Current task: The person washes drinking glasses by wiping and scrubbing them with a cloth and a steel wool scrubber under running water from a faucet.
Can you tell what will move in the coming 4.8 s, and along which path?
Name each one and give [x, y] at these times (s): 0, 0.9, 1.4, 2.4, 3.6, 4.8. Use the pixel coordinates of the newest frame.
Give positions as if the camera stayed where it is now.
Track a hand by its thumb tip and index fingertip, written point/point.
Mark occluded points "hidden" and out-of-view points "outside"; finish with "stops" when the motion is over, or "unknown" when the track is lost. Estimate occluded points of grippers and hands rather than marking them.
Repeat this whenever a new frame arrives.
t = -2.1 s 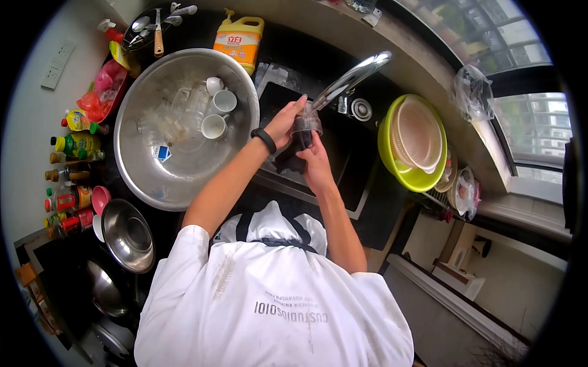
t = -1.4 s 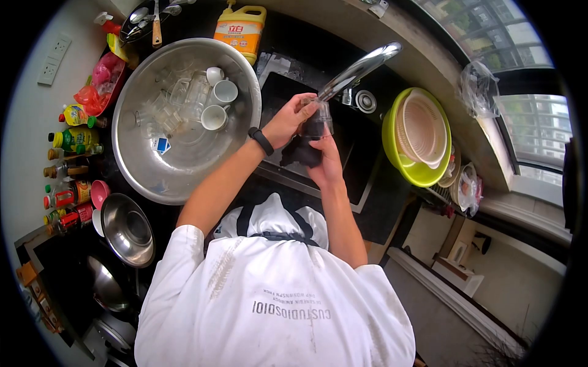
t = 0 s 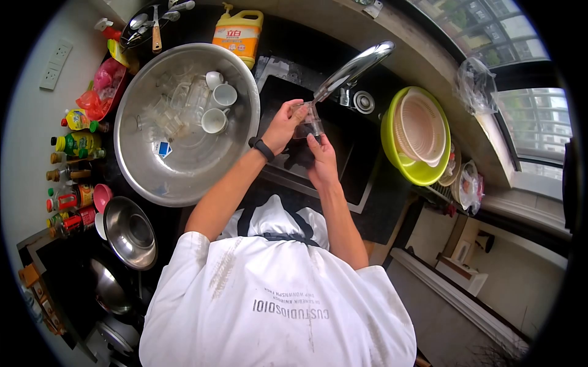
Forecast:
clear drinking glass: [308, 121] [306, 119] [306, 115] [307, 113] [294, 104] [294, 101]
dark cleaning cloth: [301, 151] [299, 151] [294, 140] [331, 126] [308, 119] [310, 117]
left hand: [303, 107]/[304, 101] [302, 107]/[304, 102] [308, 108]/[303, 100] [302, 101]/[299, 103] [296, 92]/[290, 92] [297, 94]/[288, 95]
right hand: [309, 136]/[309, 128] [308, 135]/[309, 128] [286, 146]/[299, 110] [339, 139]/[342, 119] [312, 121]/[311, 108] [314, 112]/[311, 106]

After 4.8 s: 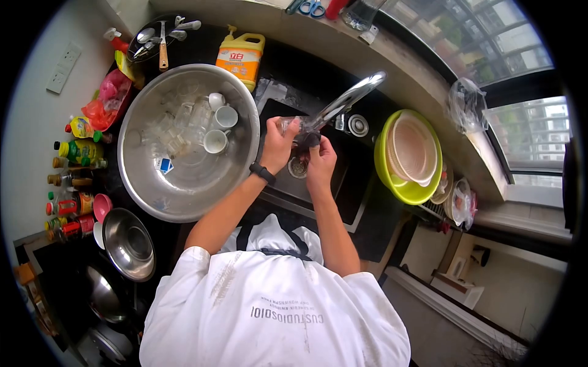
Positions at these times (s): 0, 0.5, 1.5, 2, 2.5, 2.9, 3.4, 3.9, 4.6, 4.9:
clear drinking glass: [292, 128] [292, 126] [292, 126] [291, 129] [291, 144] [292, 150] [289, 147] [293, 148] [291, 148] [288, 147]
left hand: [295, 121]/[287, 121] [297, 121]/[283, 114] [301, 127]/[285, 117] [297, 126]/[286, 119] [300, 150]/[290, 132] [301, 156]/[296, 133] [296, 155]/[288, 130] [299, 155]/[291, 132] [297, 152]/[291, 129] [295, 151]/[289, 129]
right hand: [311, 138]/[308, 131] [310, 145]/[305, 136] [310, 147]/[306, 138] [311, 150]/[307, 140] [312, 154]/[311, 143] [311, 158]/[309, 144] [306, 153]/[306, 140] [310, 151]/[310, 139] [308, 151]/[310, 137] [305, 149]/[305, 136]

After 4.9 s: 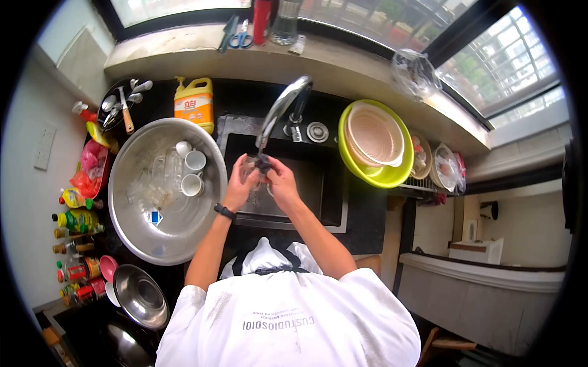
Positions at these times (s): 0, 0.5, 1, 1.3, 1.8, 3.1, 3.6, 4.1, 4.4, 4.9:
clear drinking glass: [250, 171] [252, 172] [248, 168] [250, 169] [249, 175] [260, 165] [267, 157] [257, 164] [261, 177] [253, 171]
dark cleaning cloth: [263, 164] [267, 165] [266, 161] [268, 163] [265, 168] [265, 176] [274, 164] [276, 160] [274, 164] [320, 175]
left hand: [255, 172]/[246, 155] [258, 176]/[248, 158] [254, 170]/[245, 151] [258, 174]/[245, 154] [253, 176]/[245, 165] [258, 155]/[253, 161] [262, 148]/[256, 152] [260, 159]/[251, 147] [260, 160]/[253, 153] [254, 159]/[255, 147]
right hand: [265, 169]/[262, 157] [267, 173]/[265, 158] [269, 168]/[266, 153] [269, 168]/[268, 156] [266, 167]/[263, 164] [267, 181]/[262, 166] [275, 170]/[269, 155] [277, 166]/[276, 154] [275, 165]/[274, 159] [353, 164]/[350, 158]

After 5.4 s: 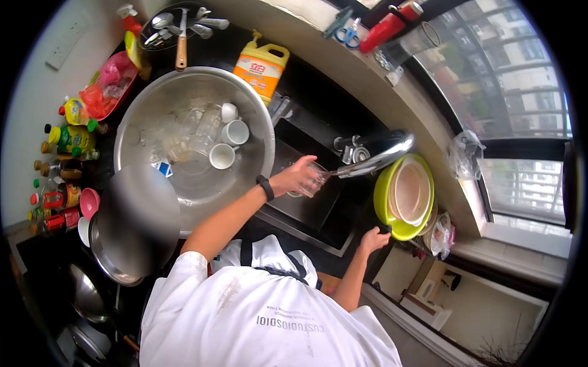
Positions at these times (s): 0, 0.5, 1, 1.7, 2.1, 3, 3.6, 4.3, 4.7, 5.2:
clear drinking glass: [311, 176] [316, 200] [303, 184] [296, 184] [298, 187] [302, 192] [298, 184] [297, 183] [305, 180] [308, 184]
steel wool scrubber: hidden hidden hidden [133, 95] [312, 192] [328, 198] [318, 191] [318, 193] [326, 191] [330, 197]
left hand: [314, 174]/[315, 159] [322, 195]/[311, 181] [153, 76]/[143, 79] [144, 100]/[116, 77] [316, 195]/[311, 174] [312, 196]/[298, 176] [306, 199]/[292, 169] [304, 196]/[291, 166] [313, 195]/[300, 162] [312, 199]/[304, 165]
right hand: [380, 229]/[388, 230] [335, 190]/[328, 181] [315, 174]/[311, 170] [308, 176]/[307, 175] [329, 185]/[316, 180] [330, 186]/[328, 186] [309, 187]/[316, 183] [311, 181]/[316, 181] [332, 176]/[335, 171] [322, 184]/[323, 173]

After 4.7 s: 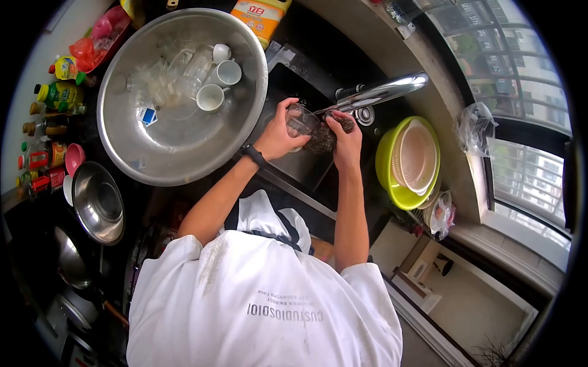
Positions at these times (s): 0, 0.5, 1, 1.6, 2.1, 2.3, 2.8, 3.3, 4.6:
clear drinking glass: [300, 121] [303, 125] [305, 130] [307, 130] [307, 130] [305, 129] [306, 129] [304, 125] [299, 122]
steel wool scrubber: [323, 136] [328, 140] [329, 147] [330, 151] [330, 152] [328, 153] [329, 151] [336, 144] [310, 137]
left hand: [308, 139]/[295, 101] [306, 142]/[299, 103] [309, 150]/[308, 113] [309, 150]/[313, 116] [308, 152]/[312, 119] [305, 150]/[309, 114] [307, 150]/[311, 112] [306, 145]/[309, 111] [302, 110]/[292, 107]
right hand: [331, 119]/[335, 114] [319, 123]/[321, 112] [320, 129]/[323, 117] [322, 136]/[326, 123] [322, 136]/[335, 126] [320, 135]/[332, 127] [321, 134]/[334, 127] [344, 116]/[341, 116] [307, 134]/[312, 131]

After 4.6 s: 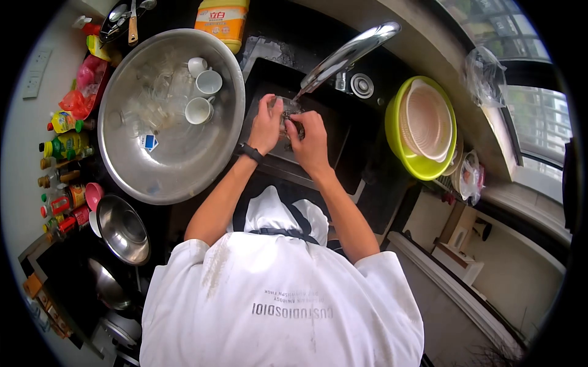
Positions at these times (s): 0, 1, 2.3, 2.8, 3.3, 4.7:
clear drinking glass: [283, 112] [273, 121] [277, 120] [287, 126] stops
steel wool scrubber: [295, 126] [296, 123] [291, 127] [301, 130] [301, 138] [311, 106]
left hand: [280, 100]/[274, 99] [276, 107]/[270, 104] [274, 97]/[266, 106] [282, 101]/[282, 105] [281, 104]/[288, 113] [280, 102]/[285, 105]
right hand: [291, 123]/[295, 118] [294, 114]/[301, 114] [287, 115]/[290, 116] [305, 112]/[304, 115] [296, 134]/[302, 127] [310, 92]/[316, 88]

